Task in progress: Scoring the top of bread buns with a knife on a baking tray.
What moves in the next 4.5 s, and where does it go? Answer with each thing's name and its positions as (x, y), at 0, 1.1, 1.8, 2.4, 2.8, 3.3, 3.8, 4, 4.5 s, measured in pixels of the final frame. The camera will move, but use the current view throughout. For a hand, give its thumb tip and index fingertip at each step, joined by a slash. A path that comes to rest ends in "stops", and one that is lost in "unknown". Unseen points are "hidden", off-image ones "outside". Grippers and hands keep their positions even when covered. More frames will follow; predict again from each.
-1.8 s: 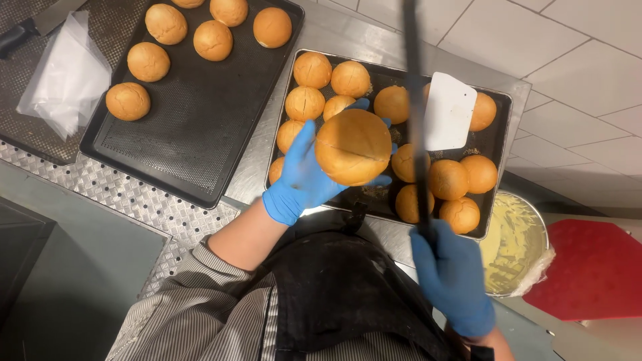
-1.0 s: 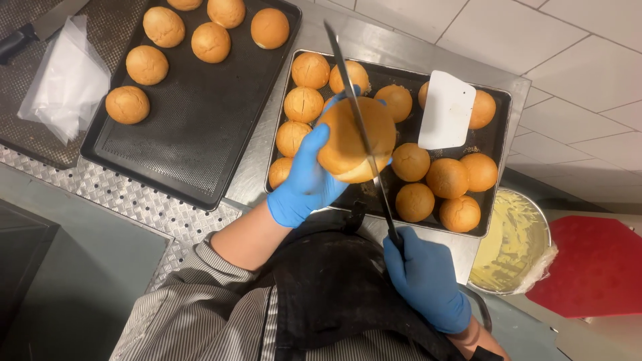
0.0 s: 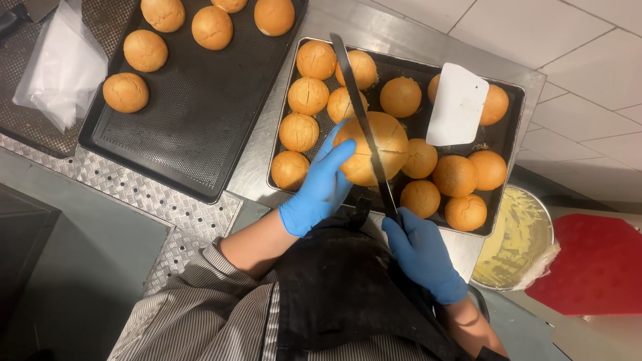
long serrated bread knife: (368, 135) (488, 130) (560, 70) (492, 53) (441, 41) (457, 68) (427, 91) (371, 95) (385, 109)
white plastic dough scraper: (457, 105) (457, 105) (457, 105) (453, 106) (348, 124) (195, 127) stops
round golden bun: (371, 148) (342, 140) stops
round golden bun: (418, 158) (421, 155) (360, 148) (283, 169) (297, 177) (195, 146) (248, 132) (345, 142) (385, 169)
left hand: (350, 145)/(357, 118) (418, 160)/(406, 129) (342, 137)/(356, 133) (246, 154)/(295, 141) (286, 171)/(317, 152) (179, 130)/(201, 129) (214, 119)/(249, 101) (309, 126)/(353, 101) (352, 164)/(397, 134)
right hand: (386, 223)/(390, 231) (465, 217)/(459, 223) (487, 126)/(495, 130) (469, 120)/(478, 123) (380, 140)/(393, 142) (401, 148)/(397, 155) (418, 206)/(412, 191) (394, 221)/(400, 209) (396, 231)/(403, 220)

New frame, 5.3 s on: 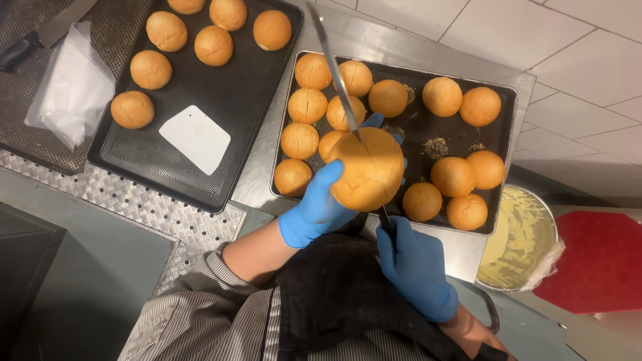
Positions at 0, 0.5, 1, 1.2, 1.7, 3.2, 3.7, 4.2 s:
long serrated bread knife: (352, 120) (352, 132) (358, 119) (359, 118) (367, 113) (376, 107) (371, 110) (361, 114)
round golden bun: (365, 168) (342, 158) (356, 156) (361, 162) (375, 167) (376, 161) (379, 161) (369, 147)
left hand: (336, 165)/(376, 130) (309, 129)/(360, 121) (323, 138)/(367, 113) (333, 141)/(370, 115) (352, 149)/(384, 130) (351, 152)/(379, 122) (353, 152)/(384, 134) (356, 149)/(360, 118)
right hand: (381, 234)/(387, 228) (396, 240)/(403, 230) (392, 236)/(399, 230) (392, 236)/(399, 230) (388, 225)/(396, 220) (392, 224)/(400, 215) (388, 222)/(397, 217) (386, 222)/(393, 218)

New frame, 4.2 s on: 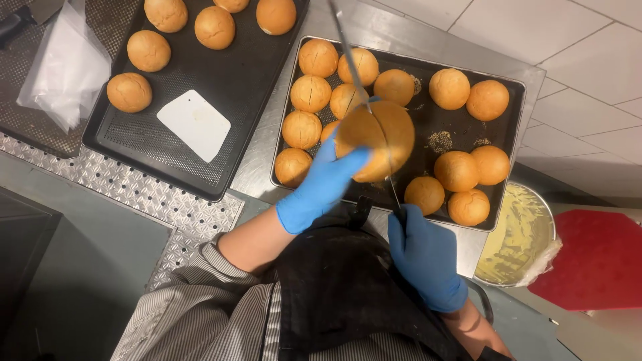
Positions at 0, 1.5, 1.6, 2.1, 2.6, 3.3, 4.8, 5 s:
long serrated bread knife: (367, 105) (540, 132) (547, 133) (597, 94) (403, 81) (367, 126) (365, 99) (357, 130)
round golden bun: (375, 140) (333, 180) stops
round golden bun: (394, 88) (408, 87) (425, 96) (457, 151) (379, 131) (366, 130) (376, 150) (356, 128)
left hand: (362, 142)/(366, 110) (397, 101)/(424, 67) (413, 122)/(435, 76) (436, 140)/(417, 94) (342, 122)/(379, 89) (331, 127)/(369, 90) (347, 128)/(373, 104) (320, 111)/(358, 82)
right hand: (390, 218)/(397, 213) (495, 222)/(492, 226) (489, 216)/(488, 221) (475, 170)/(486, 171) (410, 208)/(416, 195) (392, 228)/(401, 220) (392, 215)/(402, 208) (392, 231)/(402, 223)

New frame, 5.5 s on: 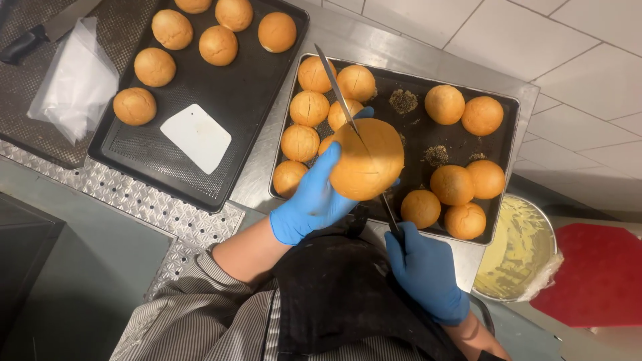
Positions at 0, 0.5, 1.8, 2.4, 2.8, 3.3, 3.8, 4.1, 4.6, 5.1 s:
long serrated bread knife: (361, 143) (406, 121) (370, 132) (380, 140) (525, 144) (555, 157) (566, 165) (556, 164) (495, 101) (356, 139)
round golden bun: (365, 158) (351, 147) (372, 146) (372, 157) (400, 126) (394, 102) (391, 93) stops
round golden bun: (444, 104) (444, 104) (444, 104) (444, 104) (444, 104) (444, 104) (450, 131) (444, 200) (377, 170) (353, 158)
left hand: (334, 142)/(368, 119) (319, 132)/(366, 117) (342, 128)/(378, 110) (365, 148)/(364, 122) (411, 110)/(407, 93) (414, 109)/(438, 79) (458, 142)/(483, 106) (439, 211)/(482, 173) (355, 153)/(399, 136) (328, 160)/(358, 127)
right hand: (388, 238)/(396, 233) (410, 240)/(416, 232) (389, 237)/(397, 233) (398, 224)/(402, 228) (491, 230)/(490, 236) (518, 229)/(515, 244) (510, 232)/(508, 245) (481, 212)/(484, 207) (424, 195)/(419, 186) (379, 244)/(389, 238)

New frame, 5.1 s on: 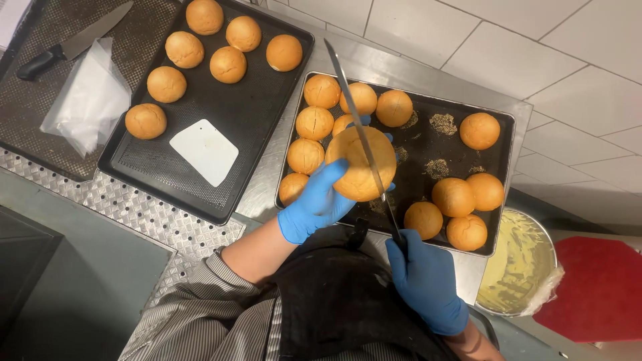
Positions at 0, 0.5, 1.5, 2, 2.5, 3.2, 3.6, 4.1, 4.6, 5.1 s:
long serrated bread knife: (365, 143) (373, 142) (367, 170) (368, 143) (368, 145) (357, 159) (355, 171) (383, 133) (370, 148) (382, 145)
round golden bun: (360, 163) (373, 177) (357, 177) (368, 174) (376, 191) (369, 182) (364, 177) (371, 160) (362, 144) (381, 163)
left hand: (341, 161)/(367, 132) (355, 179)/(372, 154) (335, 143)/(379, 145) (338, 146)/(377, 132) (343, 169)/(375, 159) (338, 167)/(375, 153) (329, 143)/(376, 145) (339, 147)/(382, 127) (331, 135)/(372, 120) (351, 152)/(386, 132)
right hand: (388, 244)/(398, 238) (388, 248)/(397, 244) (399, 252)/(406, 245) (394, 250)/(403, 246) (391, 247)/(400, 243) (389, 249)/(396, 241) (403, 250)/(414, 247) (397, 243)/(403, 238) (392, 254)/(400, 248) (395, 250)/(401, 247)

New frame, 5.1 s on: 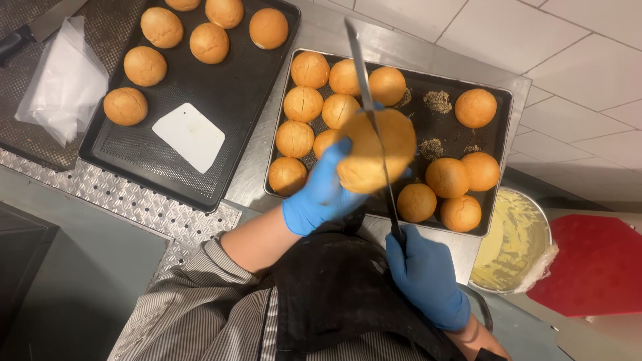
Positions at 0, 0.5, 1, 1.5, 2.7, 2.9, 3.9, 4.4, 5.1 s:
long serrated bread knife: (376, 130) (366, 118) (417, 125) (499, 140) (433, 122) (382, 110) (355, 129) (362, 116) (357, 124)
round golden bun: (375, 149) (374, 145) (371, 134) (393, 129) (385, 118) stops
round golden bun: (416, 203) (416, 203) (416, 203) (416, 203) (360, 128) (357, 136) (362, 166) (373, 182) (352, 154)
left hand: (343, 138)/(379, 116) (347, 143)/(374, 123) (360, 124)/(364, 111) (388, 150)/(407, 119) (326, 108)/(369, 93) (317, 111)/(371, 92) (339, 168)/(384, 120) (347, 186)/(389, 159) (328, 137)/(364, 111)
right hand: (389, 239)/(396, 235) (385, 224)/(395, 221) (421, 219)/(427, 219) (476, 223)/(473, 235) (424, 226)/(420, 219) (397, 223)/(398, 213) (381, 239)/(388, 234) (386, 237)/(391, 236) (385, 235)/(394, 233)

